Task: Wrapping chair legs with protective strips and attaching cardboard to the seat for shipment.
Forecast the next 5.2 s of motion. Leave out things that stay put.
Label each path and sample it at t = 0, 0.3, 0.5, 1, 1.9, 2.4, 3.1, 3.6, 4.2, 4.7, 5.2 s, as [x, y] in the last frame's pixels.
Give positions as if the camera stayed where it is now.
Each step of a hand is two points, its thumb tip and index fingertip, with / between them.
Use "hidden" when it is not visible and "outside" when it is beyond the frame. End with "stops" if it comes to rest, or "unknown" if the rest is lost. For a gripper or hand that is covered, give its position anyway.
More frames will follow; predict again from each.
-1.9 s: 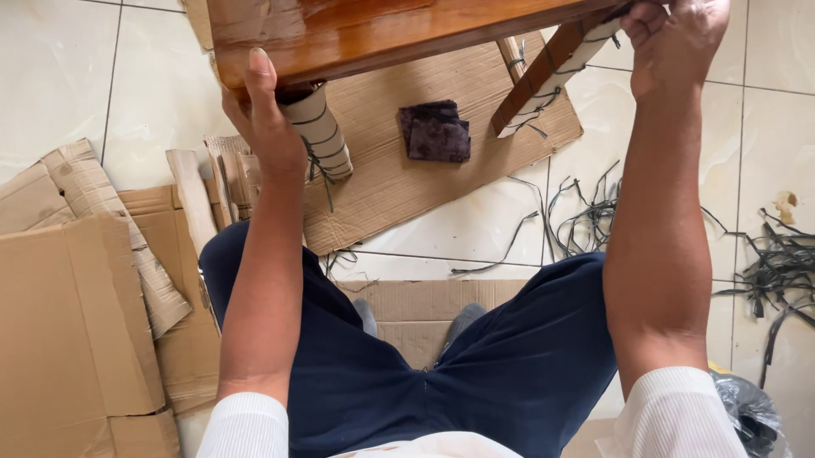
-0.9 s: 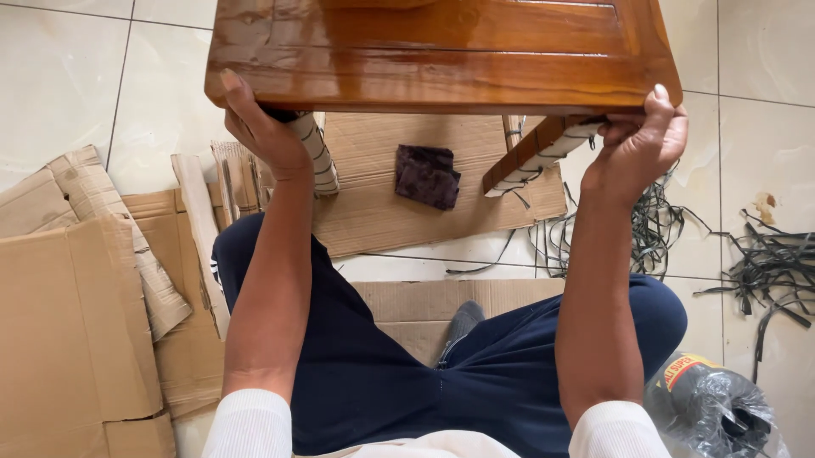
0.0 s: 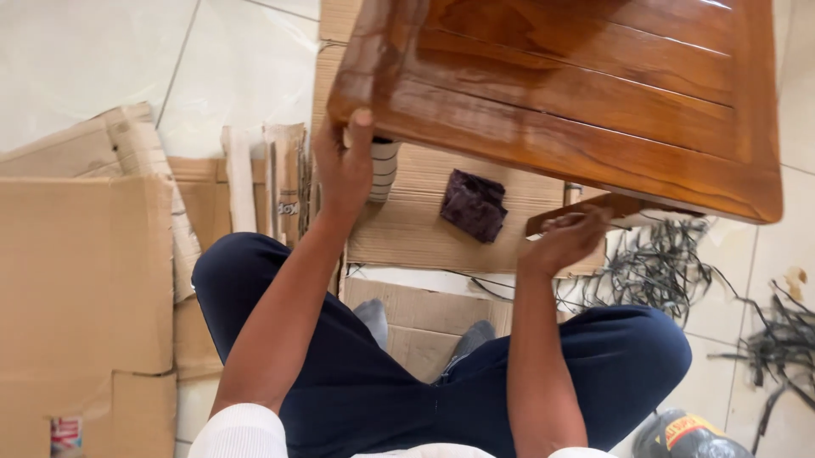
wooden chair: [567, 89] [521, 16] stops
creased pale cardboard sheet: [108, 153] [108, 153] [108, 153] [108, 153] [108, 153] [87, 159] [90, 133] [238, 212] [280, 186] [457, 174] [662, 166]
left hand: [363, 114]/[367, 129] [348, 159]/[307, 135] [346, 213]/[321, 195] [346, 283]/[334, 270] [237, 269]/[235, 267] [181, 272]/[185, 271] [192, 246]/[195, 243] [334, 301]/[332, 284] [260, 314]/[275, 284] [353, 300]/[353, 263] [382, 238]/[393, 218]
right hand: [610, 216]/[587, 212] [452, 196]/[439, 204] [375, 226]/[373, 232] [337, 269]/[342, 265] [335, 278]/[339, 245] [334, 270]/[341, 243] [325, 270]/[329, 248] [314, 275]/[303, 260] [367, 308]/[355, 278] [643, 372]/[647, 336] outside

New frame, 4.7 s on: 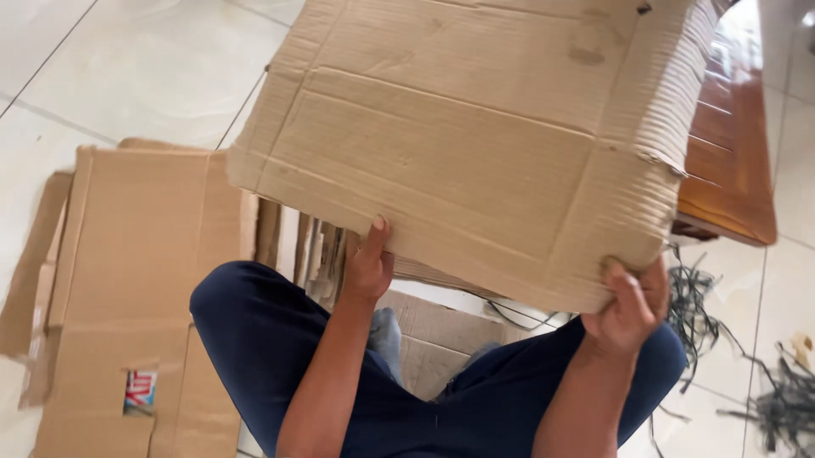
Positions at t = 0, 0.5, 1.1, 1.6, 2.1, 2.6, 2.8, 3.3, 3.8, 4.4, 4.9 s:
creased pale cardboard sheet: [471, 134] [637, 130] [624, 99] [601, 109] [596, 118] [592, 121] [589, 121] [587, 125] [583, 122] [592, 111] [560, 90]
left hand: [375, 222]/[377, 199] [412, 136]/[421, 133] [483, 38]/[465, 5] outside outside outside outside outside outside outside [682, 266]/[761, 233]
right hand: [616, 269]/[618, 240] outside outside outside outside outside outside outside [812, 136]/outside [802, 227]/outside [795, 229]/[814, 207]

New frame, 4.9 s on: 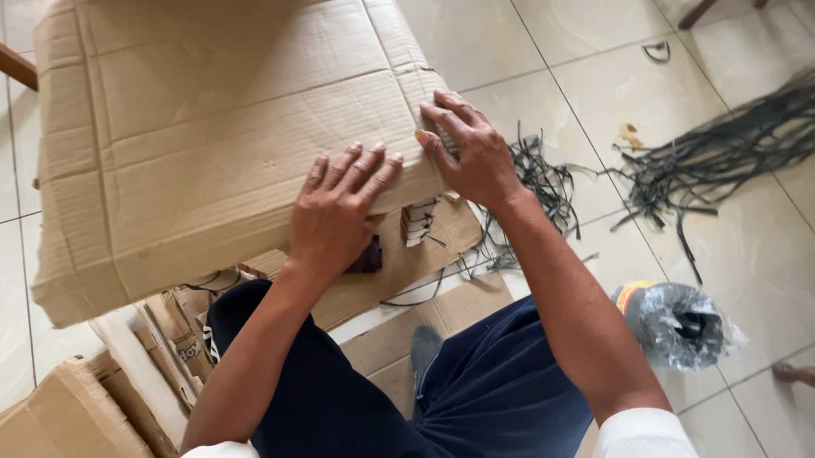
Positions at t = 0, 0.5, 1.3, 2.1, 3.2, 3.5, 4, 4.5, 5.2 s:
creased pale cardboard sheet: [236, 127] [235, 129] [305, 147] stops
black plastic tie strip: hidden hidden hidden hidden hidden hidden hidden [589, 231] [572, 246]
left hand: [389, 216]/[399, 159] [404, 194]/[406, 156] [524, 251]/[528, 241] [497, 287]/[500, 271] [483, 302]/[490, 275] [487, 305]/[493, 278] [485, 306]/[491, 281] [485, 306]/[490, 280] [481, 299]/[490, 272]
right hand: [425, 133]/[428, 105] [436, 187]/[427, 134] [573, 181]/[586, 145] [648, 258]/[656, 250] [579, 233]/[580, 222] [593, 232]/[590, 226] [598, 246]/[593, 238] [583, 234]/[586, 244] [565, 264]/[563, 267]

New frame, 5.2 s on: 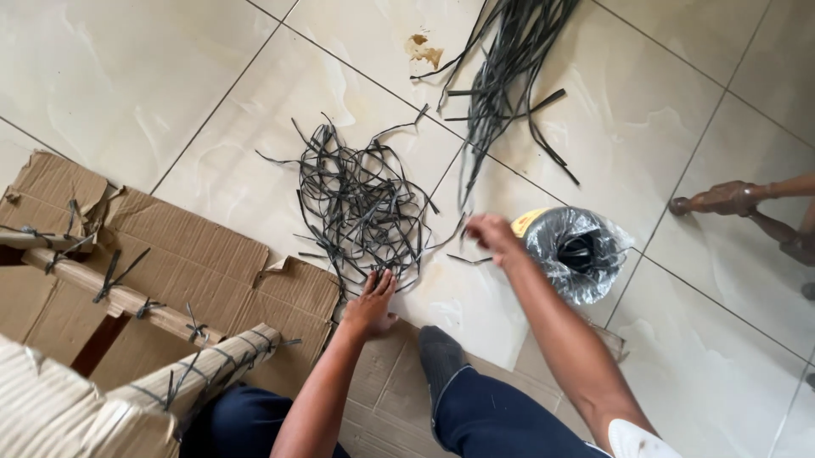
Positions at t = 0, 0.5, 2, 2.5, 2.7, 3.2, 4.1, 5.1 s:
black plastic tie strip: [469, 191] [427, 272] [380, 291] [342, 419] [280, 435] outside outside outside
left hand: [395, 319]/[393, 277] [379, 315]/[381, 284] [365, 328]/[348, 311] [365, 389]/[359, 374] [293, 428]/[298, 406] outside outside outside
right hand: [469, 220]/[470, 223] [415, 330]/[413, 328] [419, 334]/[411, 322] outside/[324, 430] outside/[269, 423] outside outside outside

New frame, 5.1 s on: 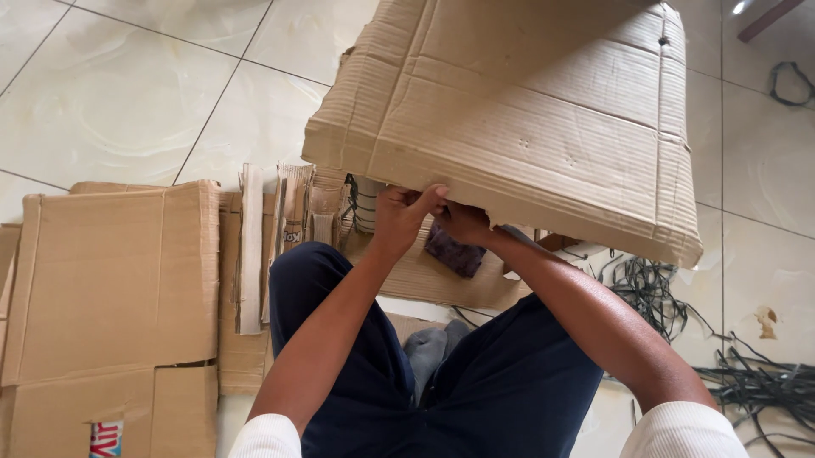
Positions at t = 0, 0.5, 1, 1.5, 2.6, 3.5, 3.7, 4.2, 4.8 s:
black plastic tie strip: [444, 207] hidden hidden hidden [433, 256] [442, 248] [414, 240] [412, 242] [419, 244]
left hand: [442, 189]/[442, 190] [433, 200]/[433, 194] [330, 148]/[326, 144] [344, 160]/[351, 158] [526, 307]/[529, 307] [534, 263]/[541, 269] [484, 245]/[490, 245] [509, 248]/[507, 253] [541, 261]/[544, 260]
right hand: [432, 212]/[439, 207] [432, 199]/[438, 191] [421, 195]/[423, 176] [429, 185]/[413, 168] [531, 254]/[521, 258] [546, 278]/[536, 283] [561, 278]/[552, 284] [564, 270]/[558, 274] [554, 268]/[544, 267]

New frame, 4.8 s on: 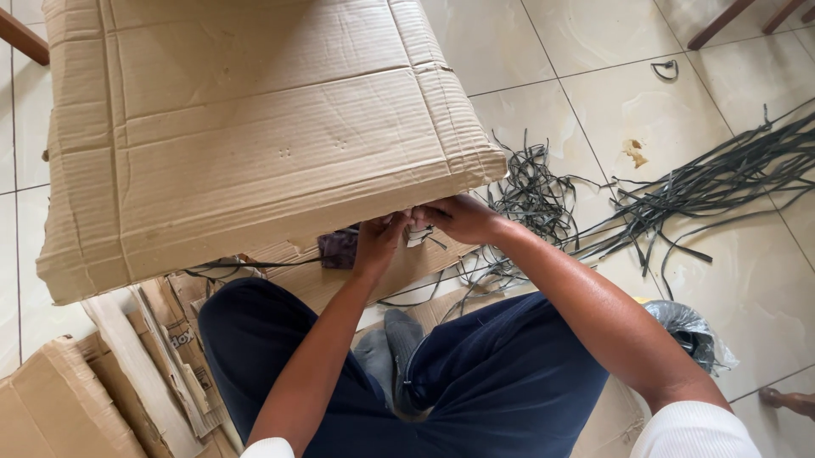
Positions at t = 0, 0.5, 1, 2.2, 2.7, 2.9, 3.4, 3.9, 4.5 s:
black plastic tie strip: [280, 263] [275, 259] [216, 274] [223, 270] [244, 267] [505, 126] [196, 286] [92, 322] [231, 133]
left hand: [408, 214]/[412, 210] [380, 200]/[370, 193] [378, 171]/[387, 162] [368, 169]/[384, 152] [374, 199]/[371, 185] [326, 245]/[320, 241] [162, 303]/[171, 296] unknown
right hand: [417, 216]/[411, 218] [474, 185]/[473, 180] [455, 177]/[453, 155] [462, 153]/[453, 148] [491, 130]/[488, 126] [511, 111]/[512, 110] [479, 93]/[476, 85] [462, 98]/[459, 91] [467, 94]/[464, 90]

